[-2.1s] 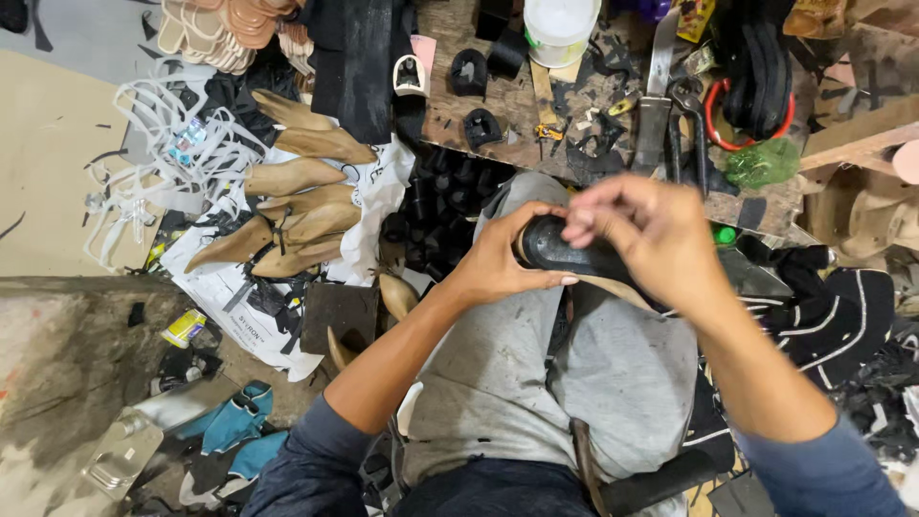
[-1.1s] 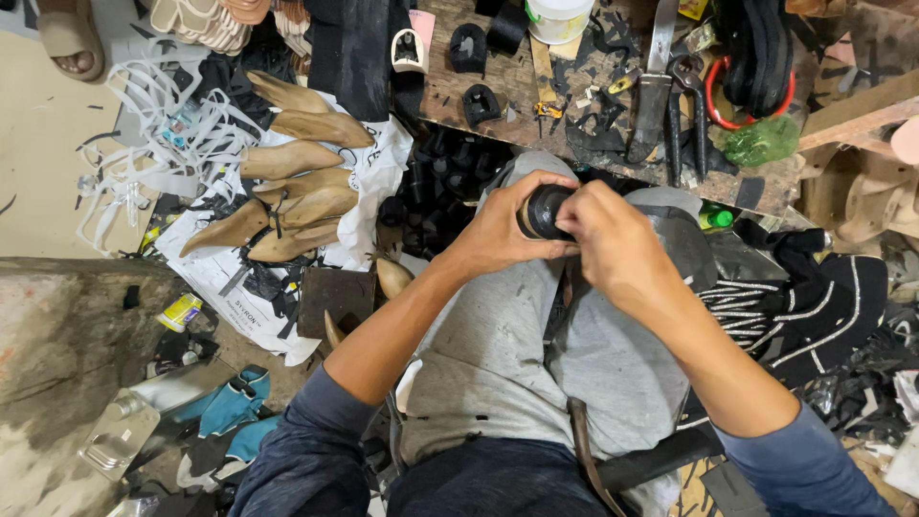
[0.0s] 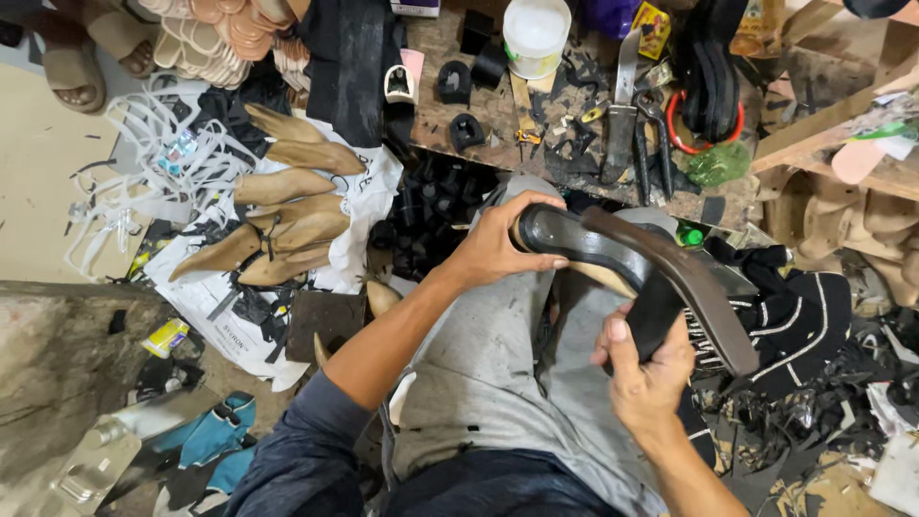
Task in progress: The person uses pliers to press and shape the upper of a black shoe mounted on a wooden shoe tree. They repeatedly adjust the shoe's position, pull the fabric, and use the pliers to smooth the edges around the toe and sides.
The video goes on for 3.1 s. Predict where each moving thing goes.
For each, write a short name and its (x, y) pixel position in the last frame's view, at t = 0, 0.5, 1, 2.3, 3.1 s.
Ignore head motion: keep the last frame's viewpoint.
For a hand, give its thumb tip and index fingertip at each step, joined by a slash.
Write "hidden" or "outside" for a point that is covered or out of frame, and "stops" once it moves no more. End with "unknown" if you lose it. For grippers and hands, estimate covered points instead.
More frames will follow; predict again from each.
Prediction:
wooden shoe last with black insole: (586, 244) (601, 245) (608, 250) (587, 312) (576, 363)
cobbler's hammer with black handle: (661, 294) (605, 286) (600, 292) (653, 483) (653, 483)
left hand: (558, 266)/(559, 208) (554, 267)/(557, 210) (560, 266)/(562, 210) (577, 302)/(632, 281) (575, 353)/(621, 343)
right hand: (608, 316)/(618, 308) (580, 316)/(588, 294) (578, 312)/(583, 297) (551, 407)/(603, 394) (640, 354)/(673, 281)

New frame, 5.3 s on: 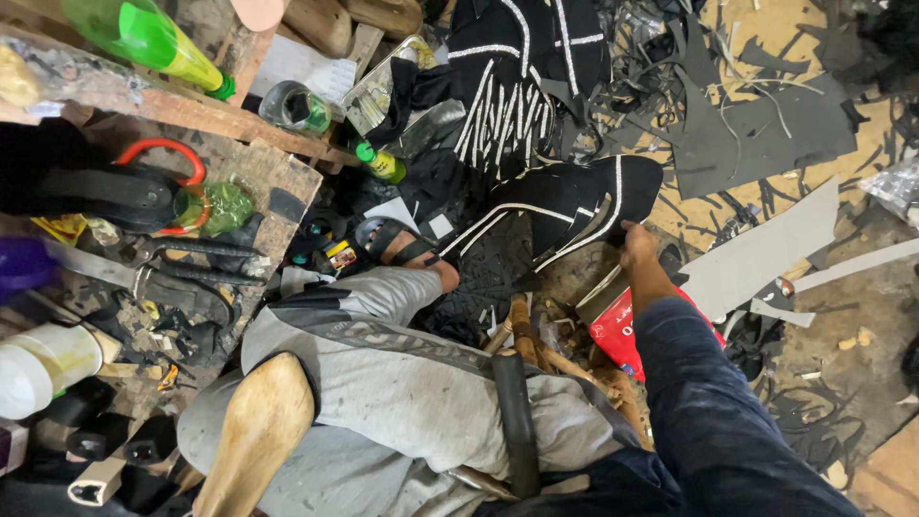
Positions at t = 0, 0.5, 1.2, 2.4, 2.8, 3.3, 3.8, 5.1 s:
wooden shoe last with black insole: (258, 431) (258, 442) (286, 419) outside (397, 511) outside (406, 513) (465, 512)
black shoe upper with rhinestone strap: (582, 198) (601, 190) (624, 9) (270, 334) (311, 466) (313, 490) (327, 482) (391, 453)
left hand: outside/(120, 490) (177, 509)/(169, 441) (316, 512)/(256, 396) (290, 478)/(285, 451) (297, 479)/(282, 460) outside/(316, 516) outside outside
right hand: (614, 199)/(617, 202) (666, 189)/(679, 194) (682, 98)/(680, 58) (311, 337)/(310, 340) (362, 419)/(355, 408) (392, 432)/(385, 423) (406, 430)/(397, 424) (466, 426)/(453, 414)

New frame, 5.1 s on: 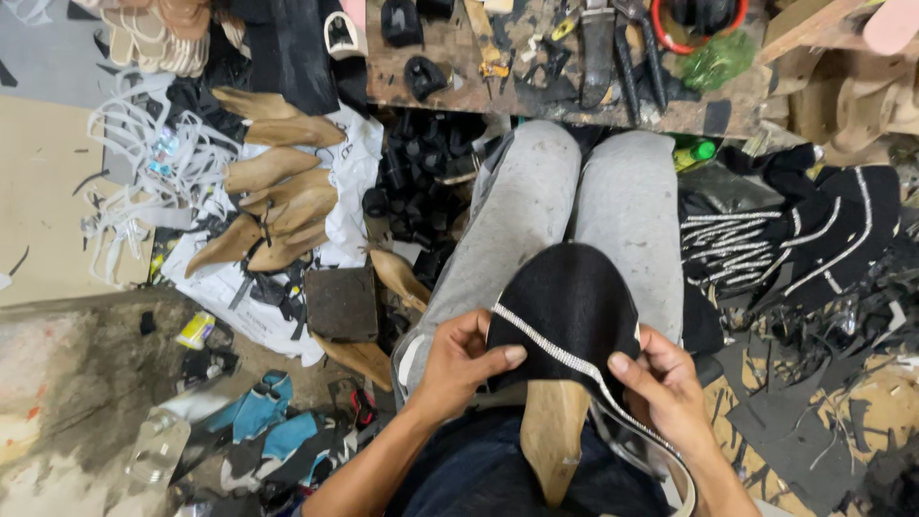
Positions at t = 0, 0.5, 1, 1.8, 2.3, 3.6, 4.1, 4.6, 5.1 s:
wooden shoe last with black insole: (557, 399) (555, 387) (551, 378) (592, 323) (554, 398) (550, 392) (542, 393) (481, 421) (447, 455)
black shoe upper with rhinestone strap: (566, 313) (564, 302) (558, 294) (604, 368) (566, 308) (558, 301) (548, 303) (480, 334) (442, 370)
left hand: (517, 352)/(492, 352) (513, 337)/(504, 344) (508, 328)/(505, 333) (510, 304)/(495, 295) (517, 342)/(505, 344) (505, 341)/(498, 312) (523, 354)/(510, 300) (443, 359)/(465, 316) (393, 369)/(422, 354)
right hand: (617, 362)/(611, 346) (614, 349)/(607, 338) (607, 340)/(601, 333) (679, 305)/(673, 280) (614, 353)/(607, 328) (605, 353)/(593, 335) (594, 353)/(590, 342) (542, 371)/(549, 384) (532, 410)/(538, 419)

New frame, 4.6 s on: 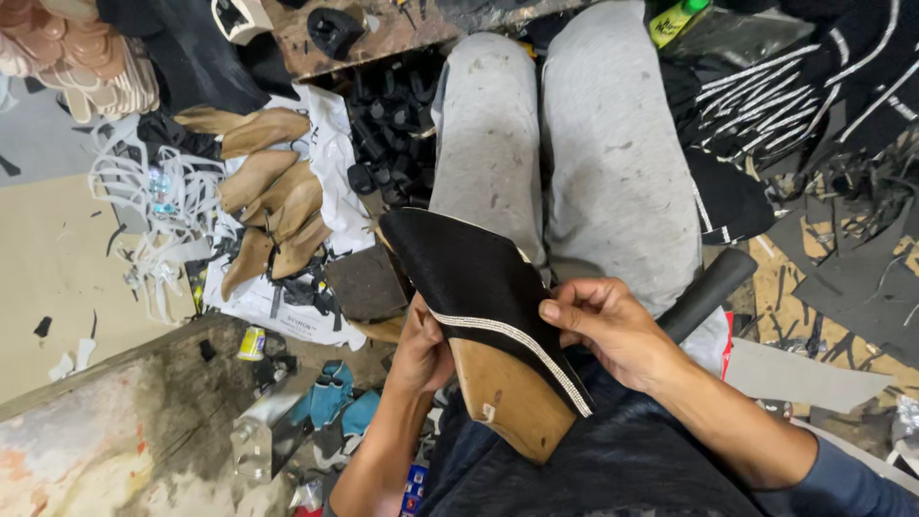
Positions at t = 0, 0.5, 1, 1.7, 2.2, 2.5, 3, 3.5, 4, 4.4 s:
wooden shoe last with black insole: (495, 373) (476, 410) (471, 430) (472, 452) (587, 369) (614, 373) (632, 382) (634, 353) (529, 163) (518, 150)
black shoe upper with rhinestone strap: (474, 287) (451, 331) (449, 348) (444, 384) (570, 277) (620, 281) (659, 295) (663, 300) (526, 104) (505, 91)
left hand: (439, 324)/(457, 271) (410, 340)/(438, 316) (419, 326)/(446, 316) (419, 330)/(442, 318) (580, 333)/(528, 244) (572, 331)/(571, 333) (587, 332)/(589, 333) (600, 336)/(614, 274) (515, 188)/(489, 132) (500, 176)/(476, 125)
right hand: (548, 307)/(559, 318) (542, 352)/(551, 358) (543, 373)/(556, 381) (541, 403)/(476, 361) (546, 157)/(580, 186) (610, 148)/(654, 201) (730, 155)/(721, 210) (767, 133)/(694, 194) (533, 190)/(550, 111) (523, 171)/(540, 85)

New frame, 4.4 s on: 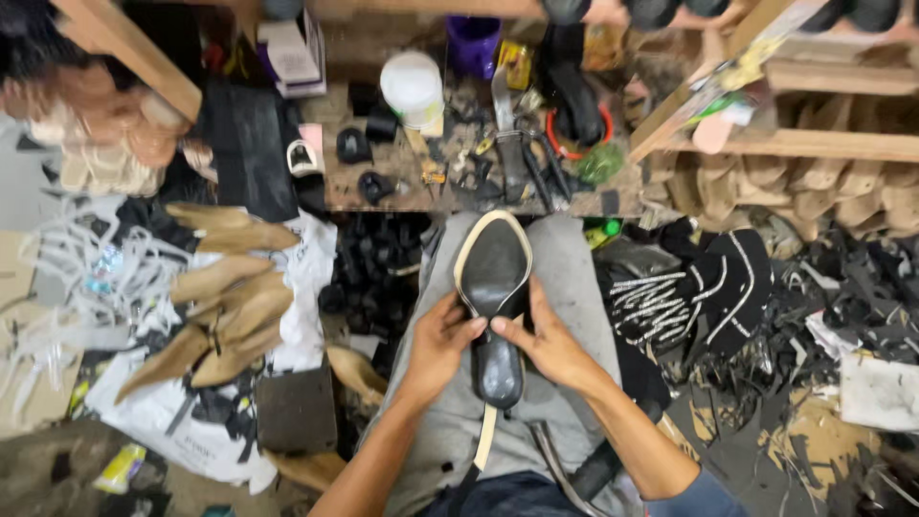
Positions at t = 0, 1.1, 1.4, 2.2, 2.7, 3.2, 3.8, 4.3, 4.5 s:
wooden shoe last with black insole: (495, 309) (472, 316) (455, 239) (422, 206) (407, 210) (400, 221) (464, 244) (473, 231) (477, 234)
black shoe upper with rhinestone strap: (492, 266) (454, 269) (447, 209) (406, 174) (378, 182) (361, 198) (462, 233) (471, 216) (475, 219)
black-handled pincer pliers: (543, 165) (543, 165) (543, 165) (538, 143) (576, 200) (489, 265) (570, 267) (586, 274) (577, 278)
left hand: (478, 326)/(463, 283) (410, 246)/(447, 204) (446, 206)/(440, 175) (397, 165)/(395, 144) (363, 162)/(357, 146) (341, 175)/(344, 164) (468, 239)/(458, 188) (476, 224)/(469, 172) (480, 229)/(472, 175)
right hand: (500, 325)/(517, 268) (548, 341)/(499, 334) (541, 283)/(526, 270) (525, 146)/(539, 130) (570, 193)/(568, 186) (457, 283)/(486, 260) (541, 270)/(567, 270) (568, 295)/(571, 288) (562, 301)/(557, 294)

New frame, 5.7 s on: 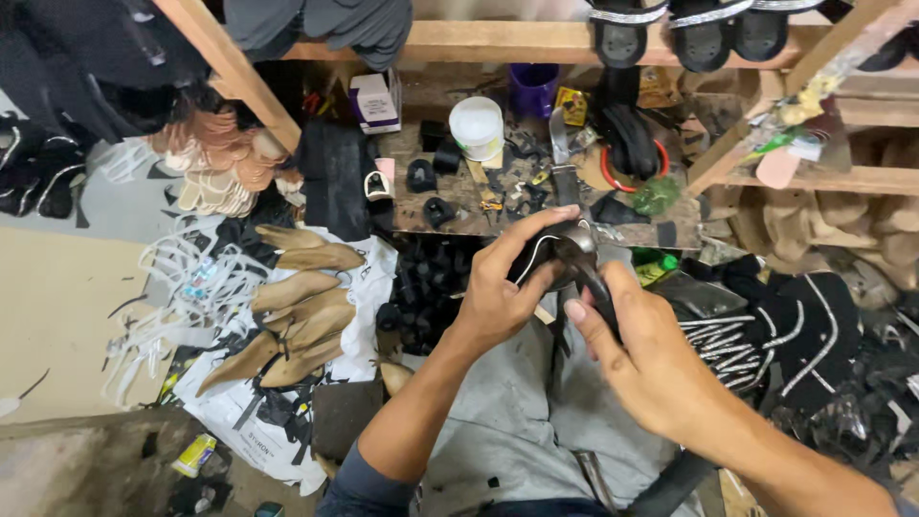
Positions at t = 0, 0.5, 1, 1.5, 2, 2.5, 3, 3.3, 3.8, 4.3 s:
wooden shoe last with black insole: (543, 258) (531, 264) (526, 268) (562, 361) (563, 365) (537, 322) (543, 281) (512, 297) (576, 239) (548, 279)
black shoe upper with rhinestone strap: (537, 251) (527, 254) (524, 248) (569, 337) (567, 342) (525, 291) (507, 203) (500, 222) (601, 237) (597, 265)
black-handled pincer pliers: (592, 287) (558, 292) (556, 301) (673, 333) (641, 314) (576, 477) (576, 477) (554, 467) (624, 413) (646, 326)
left hand: (557, 266)/(565, 212) (524, 276)/(541, 211) (505, 235)/(524, 188) (576, 292)/(579, 249) (575, 337)/(572, 318) (514, 270)/(535, 253) (452, 234)/(550, 222) (434, 245)/(559, 254) (595, 291)/(570, 195) (583, 278)/(587, 242)
right hand: (565, 306)/(588, 299) (543, 318)/(563, 298) (552, 330)/(560, 319) (644, 354)/(646, 359) (613, 333)/(617, 335) (626, 410)/(595, 415) (563, 391)/(578, 333) (557, 460)/(554, 415) (620, 416)/(625, 408) (619, 347)/(617, 333)

